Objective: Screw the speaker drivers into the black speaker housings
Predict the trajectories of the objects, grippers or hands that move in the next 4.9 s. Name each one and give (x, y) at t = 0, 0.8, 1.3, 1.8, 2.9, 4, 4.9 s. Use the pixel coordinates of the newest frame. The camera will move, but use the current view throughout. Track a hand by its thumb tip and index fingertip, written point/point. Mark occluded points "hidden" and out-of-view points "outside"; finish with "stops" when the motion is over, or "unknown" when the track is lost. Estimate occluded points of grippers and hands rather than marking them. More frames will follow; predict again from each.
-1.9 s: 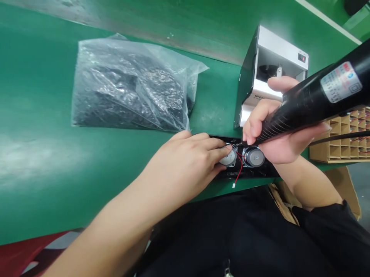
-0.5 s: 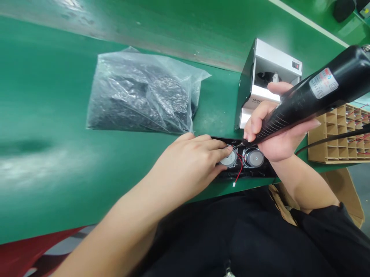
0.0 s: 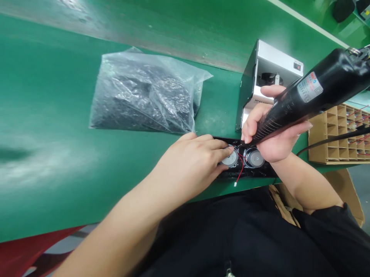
black electric screwdriver: (304, 99) (289, 126) (353, 131) (344, 87) (289, 170) (277, 168) (272, 169)
left hand: (223, 160)/(231, 153) (224, 161)/(228, 156) (223, 162)/(231, 153) (224, 163)/(232, 152) (229, 165)/(232, 155) (228, 159)/(232, 157) (228, 159)/(232, 158)
right hand: (306, 132)/(263, 93) (288, 164)/(242, 124) unknown

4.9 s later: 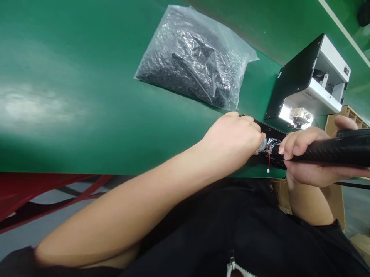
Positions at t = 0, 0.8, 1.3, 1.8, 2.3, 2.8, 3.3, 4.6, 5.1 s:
black electric screwdriver: (330, 152) (348, 170) (342, 172) (342, 173) (341, 174) (337, 173) (359, 174) outside hidden
black speaker housing with two drivers: (268, 145) (267, 145) (267, 146) (267, 146) (266, 147) (267, 147) (267, 148) (277, 152) (278, 152)
left hand: (254, 143)/(256, 143) (253, 142)/(254, 146) (254, 142)/(253, 147) (255, 143)/(254, 146) (254, 143)/(253, 146) (253, 144)/(254, 147) (253, 149)/(256, 143) (255, 163)/(256, 145) (269, 148)/(268, 147)
right hand: outside/(340, 120) (365, 201)/(317, 140) (365, 217)/(312, 151) unknown

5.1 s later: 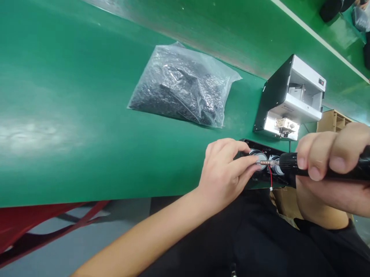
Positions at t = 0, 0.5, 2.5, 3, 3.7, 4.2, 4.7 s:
black electric screwdriver: hidden hidden (321, 129) (355, 116) (358, 109) (325, 173) (295, 165)
left hand: (257, 161)/(256, 159) (262, 179)/(260, 147) (253, 184)/(247, 134) (251, 182)/(246, 133) (252, 183)/(246, 133) (253, 183)/(249, 133) (254, 185)/(250, 133)

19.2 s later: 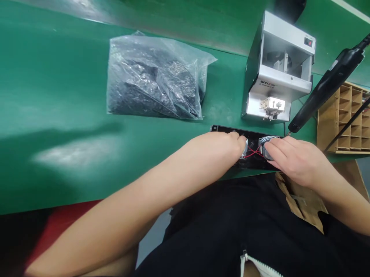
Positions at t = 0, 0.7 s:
right hand: (270, 156)/(268, 152) (263, 163)/(265, 152)

